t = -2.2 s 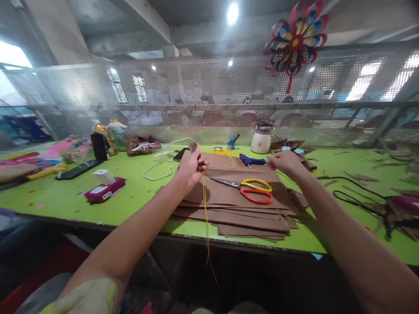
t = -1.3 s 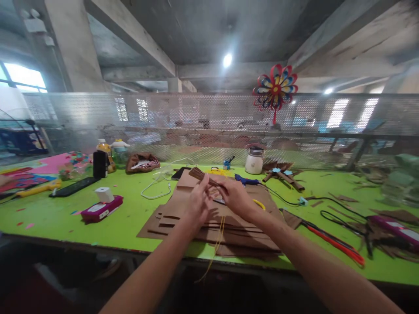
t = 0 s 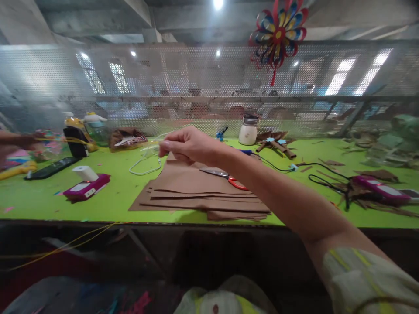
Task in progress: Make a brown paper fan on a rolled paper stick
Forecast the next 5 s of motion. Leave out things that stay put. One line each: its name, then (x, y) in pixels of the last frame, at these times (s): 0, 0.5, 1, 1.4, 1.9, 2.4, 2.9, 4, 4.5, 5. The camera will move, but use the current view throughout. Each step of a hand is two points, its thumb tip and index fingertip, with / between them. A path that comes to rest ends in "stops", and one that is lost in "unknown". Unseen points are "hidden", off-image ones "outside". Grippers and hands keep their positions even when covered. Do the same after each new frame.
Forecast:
folded brown paper strip with yellow string: hidden (200, 163) (203, 167) (201, 162) (202, 166) (208, 173) (210, 171) (214, 178) (212, 180) (211, 181)
scissors with red and yellow handles: (232, 180) (232, 180) (232, 180) (235, 171) (275, 157) (272, 158) (269, 159) stops
stack of large brown paper sheets: (200, 185) (200, 185) (200, 185) (200, 185) (200, 185) (200, 185) (200, 185) (205, 171) stops
right hand: (157, 142)/(163, 156) (269, 147)/(271, 153) (252, 160)/(252, 163) (248, 177)/(239, 165) (285, 161)/(279, 153) unknown

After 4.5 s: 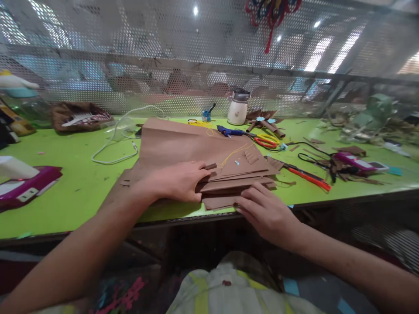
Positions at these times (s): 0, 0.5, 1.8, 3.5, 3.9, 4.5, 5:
folded brown paper strip with yellow string: (206, 166) (204, 168) (201, 166) hidden (168, 133) (162, 126) (191, 121)
small brown paper sheet: hidden hidden (226, 181) (200, 148) (204, 153) (201, 163) (207, 166)
stack of large brown paper sheets: (197, 156) (196, 156) (195, 155) (201, 165) stops
right hand: (242, 210)/(237, 210) (239, 204)/(231, 207) (228, 194)/(228, 200) (215, 167)/(209, 169) (221, 169)/(216, 170) (226, 177)/(217, 179) (229, 181)/(222, 184)

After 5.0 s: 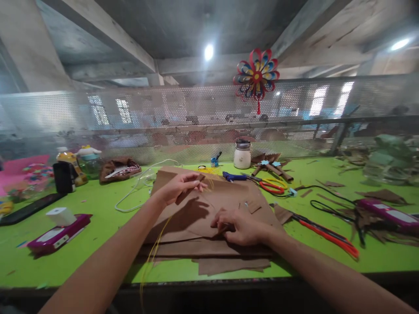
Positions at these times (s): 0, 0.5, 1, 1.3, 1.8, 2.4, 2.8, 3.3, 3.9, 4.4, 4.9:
folded brown paper strip with yellow string: (192, 179) (204, 200) (208, 217) (212, 213) (209, 206) (205, 201) (207, 210) (206, 208) (204, 208) (205, 216) (200, 222)
small brown paper sheet: (209, 217) (209, 224) (218, 235) (218, 235) (218, 235) (218, 235) (218, 235) (215, 223) (220, 220) (218, 213) (214, 217)
left hand: (198, 184)/(204, 182) (207, 205)/(211, 207) (208, 222)/(212, 225) (210, 220)/(218, 220) (210, 213)/(213, 214) (208, 206)/(209, 209) (207, 215)/(209, 215) (205, 213)/(211, 211) (202, 213)/(207, 210) (204, 218)/(203, 217) (200, 222)/(203, 222)
right hand: (230, 236)/(221, 240) (234, 237)/(221, 238) (211, 193)/(207, 185) (209, 204)/(205, 191) (219, 197)/(218, 200) (230, 197)/(225, 195) (241, 189)/(242, 188) (213, 239)/(213, 247) (230, 232)/(236, 236) (220, 225)/(223, 228) (220, 229)/(228, 236)

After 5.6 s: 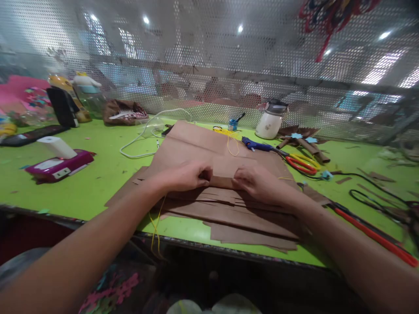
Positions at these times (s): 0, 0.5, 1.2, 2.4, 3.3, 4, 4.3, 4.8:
folded brown paper strip with yellow string: (208, 181) (209, 180) (211, 179) (210, 181) (217, 174) (219, 177) (220, 179) (219, 186)
small brown paper sheet: (224, 178) (224, 174) (225, 174) (236, 177) (240, 185) stops
blue hot glue gun: (256, 146) (256, 146) (256, 146) (256, 146) (256, 146) (274, 123) (258, 163) (252, 170)
left hand: (206, 183)/(208, 183) (213, 183)/(210, 182) (214, 181)/(216, 184) (211, 180)/(215, 183) (217, 176)/(220, 178) (217, 179)/(217, 182) (217, 182)/(216, 184) (215, 187)/(217, 186)
right hand: (237, 182)/(241, 191) (234, 180)/(238, 187) (233, 182)/(234, 185) (237, 214)/(239, 213) (263, 142)/(256, 137) (267, 131)/(269, 133) (266, 165)/(263, 177) (257, 176)/(265, 190)

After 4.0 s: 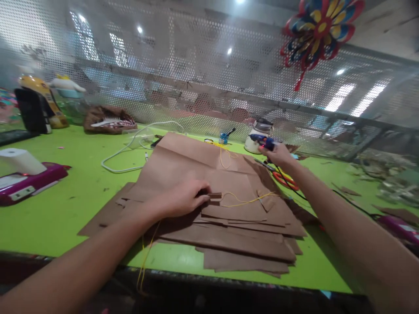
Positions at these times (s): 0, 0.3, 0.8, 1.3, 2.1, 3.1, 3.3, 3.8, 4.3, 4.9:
folded brown paper strip with yellow string: (213, 195) (214, 198) (213, 205) stops
blue hot glue gun: (264, 142) (254, 185) (247, 191) (249, 191) (250, 189) (251, 188) (249, 190) (248, 191) (249, 190) (251, 189)
left hand: (212, 198)/(211, 200) (212, 201)/(210, 203) (209, 207)/(211, 205) (209, 207)/(211, 205) (209, 207)/(211, 206) (215, 203)/(213, 205) (214, 201)/(211, 205) (213, 202)/(209, 203) (209, 206)/(209, 204) (210, 208)/(210, 206)
right hand: (257, 149)/(259, 151) (261, 187)/(257, 197) (251, 196)/(258, 210) (253, 196)/(264, 207) (253, 195)/(261, 204) (254, 195)/(256, 202) (251, 197)/(253, 201) (250, 197)/(247, 196) (250, 196)/(251, 199) (252, 194)/(256, 201)

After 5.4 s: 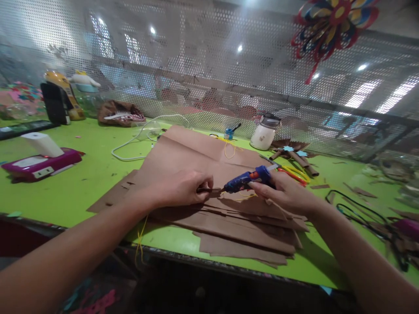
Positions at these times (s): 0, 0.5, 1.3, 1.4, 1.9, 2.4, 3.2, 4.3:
right hand: (252, 185)/(251, 189) (252, 187)/(252, 190) (252, 187)/(254, 192) (252, 187)/(253, 191) (254, 188)/(251, 187) (249, 187)/(247, 188) (253, 187)/(252, 188) (250, 194)/(249, 197)

